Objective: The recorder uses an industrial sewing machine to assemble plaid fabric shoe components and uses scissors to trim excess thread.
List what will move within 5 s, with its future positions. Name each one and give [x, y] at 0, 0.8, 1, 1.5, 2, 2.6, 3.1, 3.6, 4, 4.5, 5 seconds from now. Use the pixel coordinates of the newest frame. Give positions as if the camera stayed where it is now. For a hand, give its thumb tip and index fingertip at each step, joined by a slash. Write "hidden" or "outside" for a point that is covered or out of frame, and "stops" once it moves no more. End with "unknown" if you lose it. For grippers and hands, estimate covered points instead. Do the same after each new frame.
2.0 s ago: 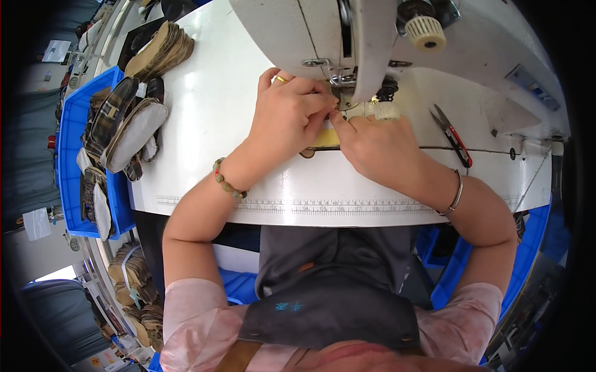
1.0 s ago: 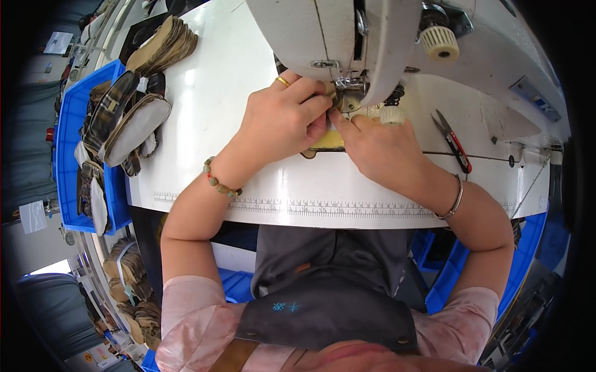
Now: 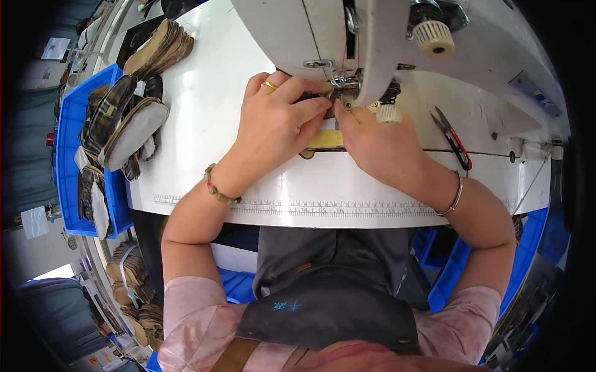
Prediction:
plaid zippered fabric piece: [315, 97] [318, 99] [318, 100] [319, 99] [315, 93] [277, 84] [271, 80] stops
left hand: [315, 114]/[324, 108] [320, 121]/[332, 113] [320, 118]/[332, 109] [321, 121]/[334, 110] [323, 111]/[333, 96] [318, 122]/[325, 92] [322, 124]/[328, 99] [326, 123]/[333, 102] [329, 122]/[331, 104] [309, 126]/[325, 106] [310, 126]/[326, 110]
right hand: [355, 132]/[340, 104] [352, 146]/[350, 135] [350, 143]/[334, 119] [349, 142]/[348, 133] [354, 134]/[346, 121] [349, 131]/[352, 128] [353, 133]/[351, 131] [354, 130]/[355, 129] [355, 125]/[357, 124] [355, 123]/[361, 123] [367, 117]/[371, 119]

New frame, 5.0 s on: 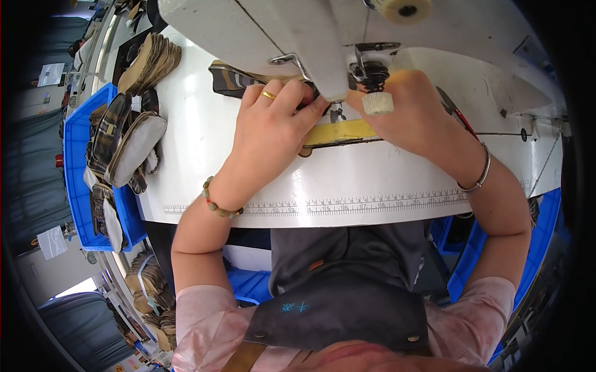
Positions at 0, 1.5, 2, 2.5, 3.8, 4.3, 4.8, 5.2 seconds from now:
plaid zippered fabric piece: [259, 84] [253, 93] [246, 96] [251, 88] [259, 93] [258, 94] [256, 94] [236, 97]
left hand: [307, 121]/[321, 103] [310, 111]/[312, 99] [313, 110]/[312, 97] [309, 106]/[313, 94] [308, 111]/[314, 106] [312, 113]/[318, 103] [310, 111]/[317, 99] [304, 106]/[309, 92]

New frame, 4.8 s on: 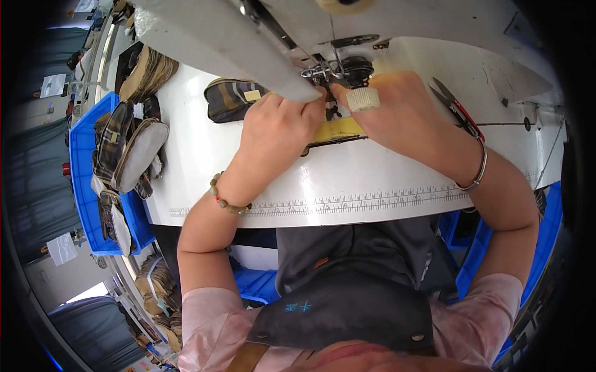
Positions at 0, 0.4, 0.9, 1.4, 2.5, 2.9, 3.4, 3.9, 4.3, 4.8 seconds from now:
plaid zippered fabric piece: [251, 97] [229, 102] [228, 109] [241, 101] [261, 145] [301, 185] [331, 219] [377, 188] stops
left hand: [306, 111]/[312, 98] [300, 105]/[304, 91] [310, 102]/[312, 93] [307, 108]/[309, 99] [293, 166]/[302, 152] [332, 240]/[337, 238] [254, 237]/[270, 215] [289, 246]/[300, 227] [294, 247]/[301, 230] [295, 243]/[297, 218]
right hand: [359, 103]/[359, 101] [361, 105]/[363, 102] [360, 105]/[364, 103] [359, 108]/[361, 111] [360, 143]/[350, 133] [345, 212]/[340, 209] [379, 234]/[368, 230] [429, 210]/[420, 204] [426, 209]/[418, 204] [435, 211]/[426, 203]

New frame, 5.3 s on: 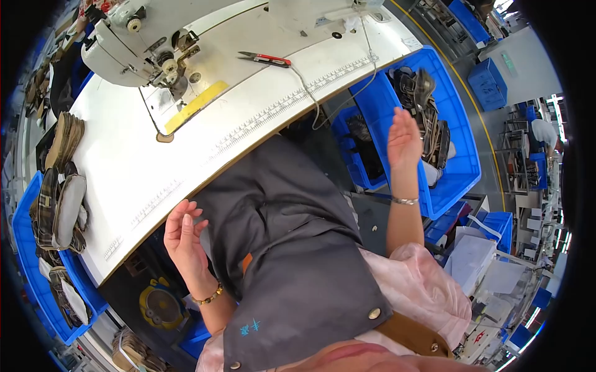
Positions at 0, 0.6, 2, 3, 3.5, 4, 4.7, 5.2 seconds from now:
plaid zippered fabric piece with white lining: [68, 210] [68, 210] [218, 205] [229, 230] [234, 227] [234, 225] [247, 233] [256, 214]
left hand: [186, 217]/[183, 201] [103, 219]/[90, 214] [260, 237]/[255, 238] [221, 229]/[209, 215] [214, 221]/[214, 217] [214, 222]/[212, 215] [197, 228]/[197, 221] [271, 256]/[248, 237]
right hand: [411, 119]/[402, 109] [226, 119]/[228, 118] [208, 182]/[215, 189] [236, 232]/[235, 224] [232, 216]/[232, 209] [226, 214]/[216, 211] [221, 215]/[220, 216] [277, 166]/[267, 157]

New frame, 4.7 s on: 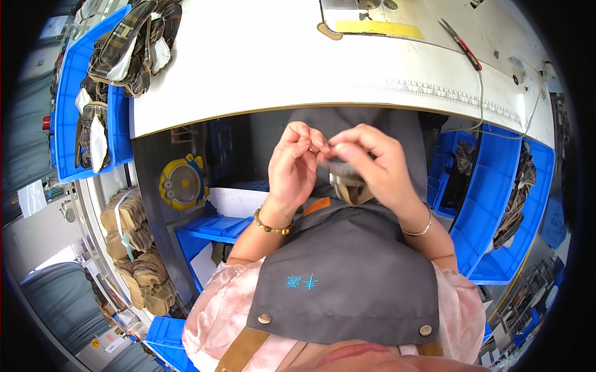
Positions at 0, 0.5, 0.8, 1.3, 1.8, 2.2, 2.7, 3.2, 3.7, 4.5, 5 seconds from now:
plaid zippered fabric piece with white lining: [346, 179] [365, 166] [359, 182] [326, 174] [317, 172] [317, 168] [318, 169] [328, 181] [326, 188] stops
left hand: [300, 140]/[304, 133] [345, 212]/[340, 182] [324, 179]/[326, 177] [273, 158]/[277, 155] [274, 152]/[278, 148] [273, 151]/[282, 146] [276, 153]/[285, 155] [332, 169]/[334, 165] [326, 161]/[332, 162] [325, 157]/[330, 158] [328, 161]/[328, 158]
right hand: [344, 147]/[338, 146] [407, 137]/[404, 122] [404, 149]/[398, 136] [376, 173]/[369, 160] [362, 174]/[359, 163] [360, 171]/[358, 159] [364, 163]/[357, 159] [350, 170]/[345, 170] [351, 165]/[345, 169] [354, 159]/[348, 162] [354, 159]/[349, 161]

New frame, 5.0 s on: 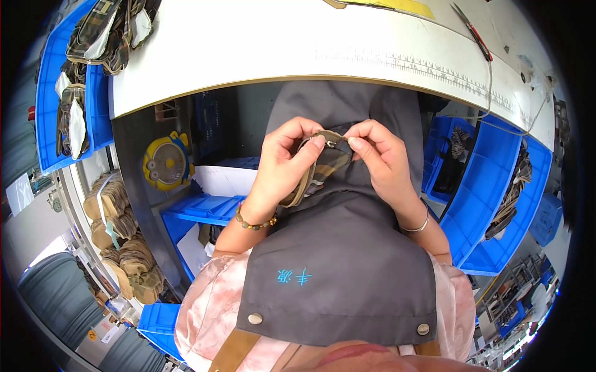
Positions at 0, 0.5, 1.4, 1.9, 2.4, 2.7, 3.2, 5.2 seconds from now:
plaid zippered fabric piece with white lining: [319, 166] [320, 166] [327, 147] [327, 147] [327, 147] [327, 141] [332, 147] [324, 143]
red and black thread scissors: [473, 33] [473, 33] [359, 111] [355, 103] [355, 106] [354, 98] [367, 113] [361, 109]
left hand: [323, 141]/[323, 137] [326, 137]/[327, 135] [320, 101]/[316, 111] [319, 100]/[314, 109] [316, 101]/[314, 109] [316, 96]/[312, 106] [319, 100]/[317, 108] [321, 107]/[329, 101]
right hand: [352, 139]/[346, 141] [459, 54]/[462, 46] [363, 122]/[364, 99] [355, 114]/[357, 92] [356, 117]/[360, 95] [356, 110]/[360, 87] [348, 116]/[362, 92] [362, 120]/[365, 97]

